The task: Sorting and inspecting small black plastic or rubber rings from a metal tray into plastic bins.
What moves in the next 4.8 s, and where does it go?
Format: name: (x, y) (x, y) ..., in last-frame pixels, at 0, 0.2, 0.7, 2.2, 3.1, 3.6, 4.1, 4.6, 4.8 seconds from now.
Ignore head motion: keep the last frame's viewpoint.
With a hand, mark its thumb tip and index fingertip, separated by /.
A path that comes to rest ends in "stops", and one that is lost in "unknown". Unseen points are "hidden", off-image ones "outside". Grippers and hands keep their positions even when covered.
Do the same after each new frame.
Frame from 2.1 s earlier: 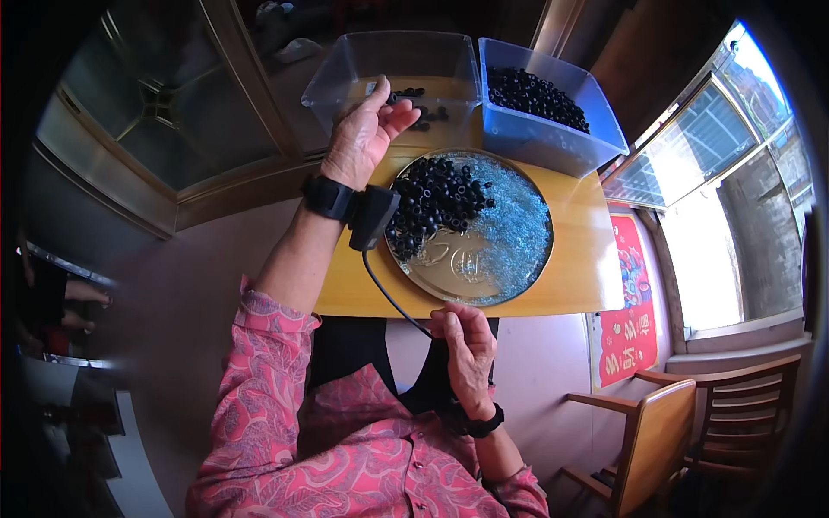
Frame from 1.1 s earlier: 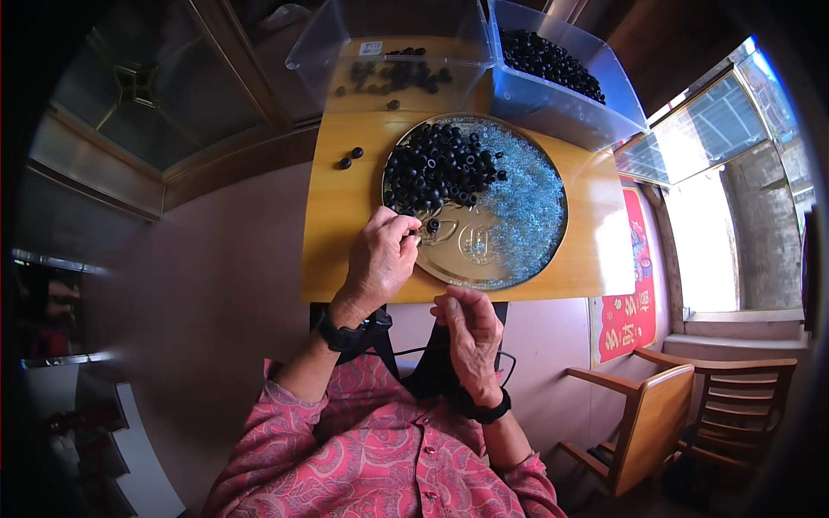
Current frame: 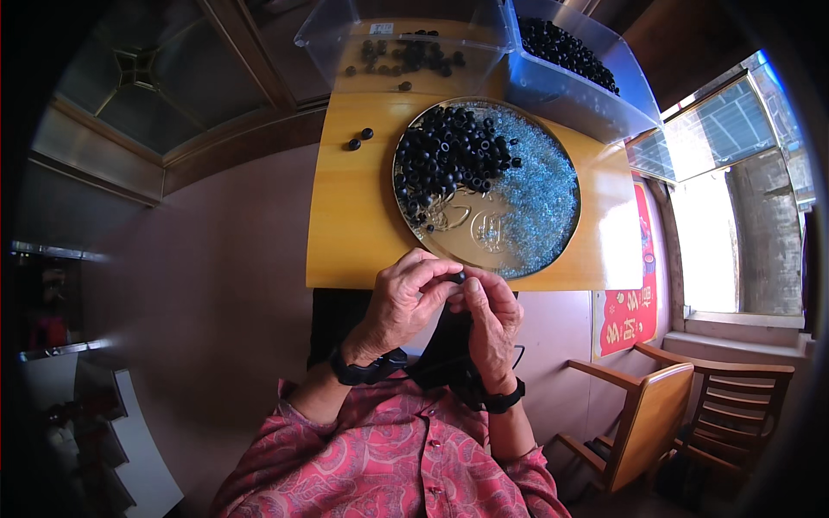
black round bead: (457, 277) (454, 282) (461, 283) (444, 288) (441, 299) (443, 301) (431, 282) (417, 272) (406, 266)
left hand: (450, 284)/(454, 266) (450, 292)/(456, 273) (453, 296)/(451, 271) (435, 282)/(445, 281) (435, 287)/(441, 293) (440, 290)/(444, 295) (425, 267)/(436, 272) (407, 259)/(421, 261) (396, 255)/(410, 256)
right hand: (472, 284)/(464, 269) (469, 286)/(462, 272) (476, 284)/(469, 270) (441, 301)/(458, 290) (441, 310)/(457, 298) (442, 313)/(456, 304) (472, 286)/(478, 280) (503, 285)/(510, 282) (512, 274)/(513, 267)

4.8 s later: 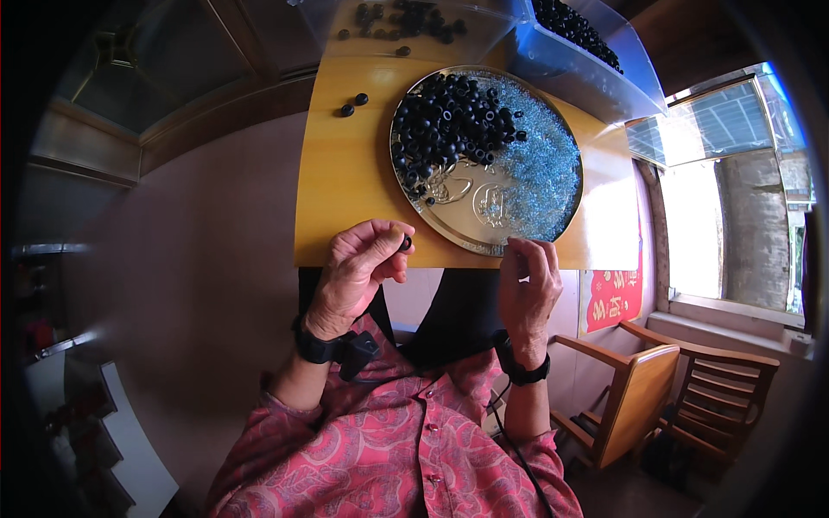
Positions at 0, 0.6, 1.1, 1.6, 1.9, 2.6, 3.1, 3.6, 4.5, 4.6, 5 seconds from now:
black round bead: (404, 242) (416, 252) (457, 254) (461, 256) (452, 264) (417, 263) (345, 242) (350, 242) (443, 260) (446, 264) (452, 271)
small black ring: (430, 201) (430, 201) (430, 201) (430, 201) (430, 201) (430, 201) (430, 201) (430, 201) (457, 247) (463, 250) (468, 261)
left hand: (393, 230)/(408, 231) (406, 239)/(419, 241) (445, 238)/(461, 241) (445, 242)/(461, 242) (445, 252)/(456, 252) (408, 253)/(423, 254) (326, 236)/(349, 230) (331, 235)/(353, 228) (429, 247)/(449, 240) (433, 252)/(453, 244) (436, 259)/(456, 253)
right hand: (513, 251)/(515, 244) (510, 232)/(517, 230) (504, 246)/(501, 242) (473, 259)/(475, 252) (459, 269)/(464, 264) (444, 273)/(448, 267) (466, 234)/(465, 230) (443, 220)/(449, 209) (470, 256)/(466, 235) (470, 261)/(471, 239) (470, 268)/(472, 250)

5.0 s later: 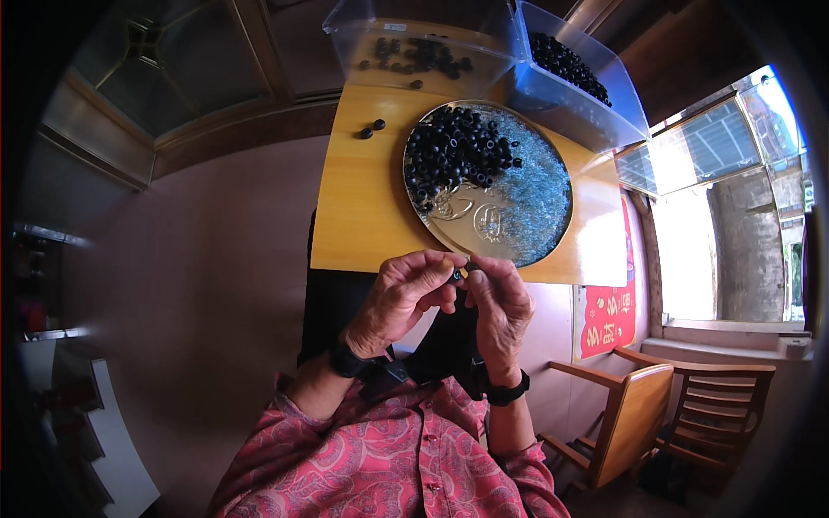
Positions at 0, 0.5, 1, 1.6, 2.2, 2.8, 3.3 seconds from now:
black round bead: (456, 276) (451, 273) (453, 273) (453, 272) (450, 273) (449, 282) (439, 287)
left hand: (442, 264)/(460, 260) (434, 260)/(454, 256) (436, 260)/(453, 254) (438, 259)/(456, 253) (435, 265)/(450, 259) (438, 278)/(452, 270) (433, 278)/(446, 270)
right hand: (471, 275)/(474, 259) (460, 282)/(464, 267) (461, 279)/(465, 266) (461, 277)/(465, 264) (460, 282)/(465, 267) (459, 289)/(462, 275) (456, 297)/(454, 281)

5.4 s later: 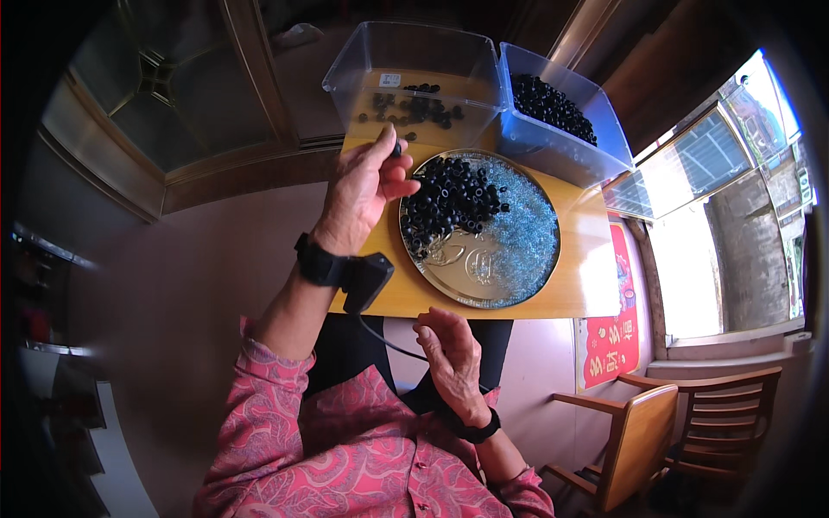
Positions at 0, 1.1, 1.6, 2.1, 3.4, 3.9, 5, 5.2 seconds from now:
black round bead: hidden hidden (425, 238) hidden (443, 305) (444, 307) (457, 302) (460, 302)
left hand: (392, 133)/(405, 149) (426, 262)/(421, 256) (427, 246)/(422, 236) (436, 254)/(432, 245) (437, 295)/(447, 293) (440, 296)/(448, 296) (468, 284)/(475, 296) (461, 279)/(471, 295)
right hand: (423, 332)/(431, 314) (435, 327)/(441, 315) (435, 324)/(440, 313) (474, 303)/(477, 294) (493, 286)/(496, 278) (490, 284)/(492, 273) (484, 290)/(491, 279) (487, 291)/(493, 280)

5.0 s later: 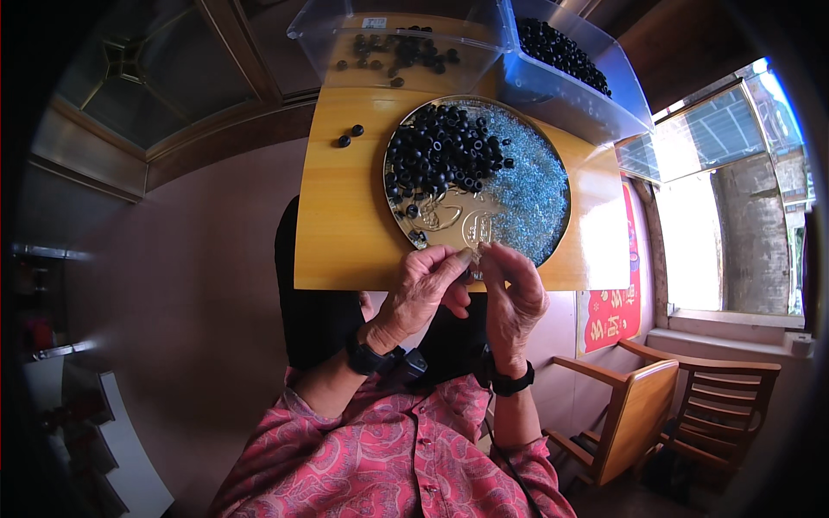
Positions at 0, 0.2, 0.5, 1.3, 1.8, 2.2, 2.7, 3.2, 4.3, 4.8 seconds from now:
black round bead: (454, 276) (457, 275) (456, 272) hidden hidden hidden hidden hidden (466, 288) hidden
left hand: (466, 255)/(474, 268) (458, 249)/(470, 267) (457, 247)/(466, 270) (474, 258)/(481, 252) (477, 264)/(479, 261) (472, 258)/(476, 253) (478, 263)/(476, 261) (480, 259)/(476, 256) (473, 259)/(478, 283) (480, 272)/(485, 263)
right hand: (485, 262)/(493, 248) (488, 261)/(495, 250) (483, 265)/(489, 257) (500, 267)/(503, 258) (484, 273)/(491, 263) (485, 270)/(476, 268) (487, 268)/(497, 269) (483, 270)/(484, 266) (488, 269)/(483, 273) (500, 265)/(486, 279)

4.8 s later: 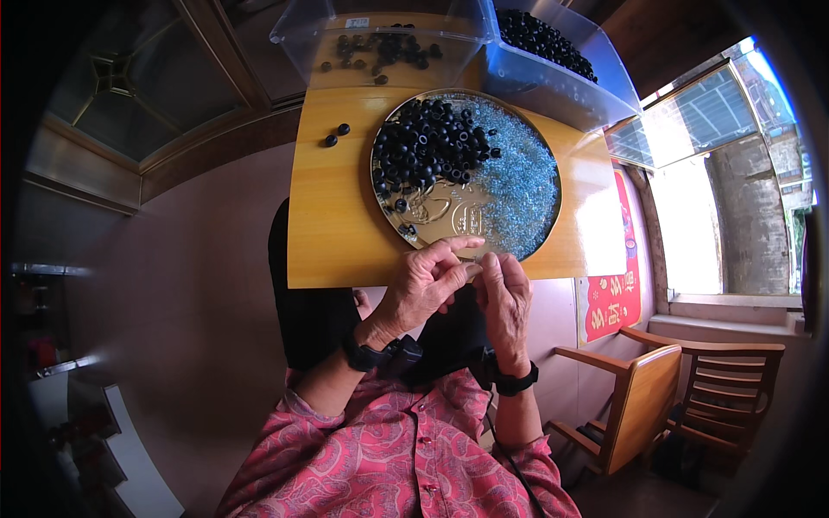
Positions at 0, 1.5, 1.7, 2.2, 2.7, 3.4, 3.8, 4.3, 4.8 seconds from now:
black round bead: hidden (448, 264) (450, 263) (448, 274) (431, 295) (404, 273) (408, 270) (426, 272) (426, 275)
small black ring: hidden hidden hidden (412, 231) (412, 231) (412, 231) (420, 241) (432, 255) (441, 256)
left hand: (472, 262)/(477, 254) (444, 241)/(458, 249) (436, 245)/(456, 252) (435, 264)/(451, 257) (422, 283)/(437, 281) (388, 262)/(411, 256) (393, 262)/(415, 253) (409, 266)/(429, 251) (411, 266)/(432, 255)
right hand: (491, 255)/(479, 270) (489, 267)/(490, 260) (480, 272)/(481, 264) (462, 283)/(465, 273) (437, 296)/(444, 290) (425, 238)/(430, 225) (436, 236)/(441, 229) (445, 265)/(443, 250) (446, 266)/(448, 249)

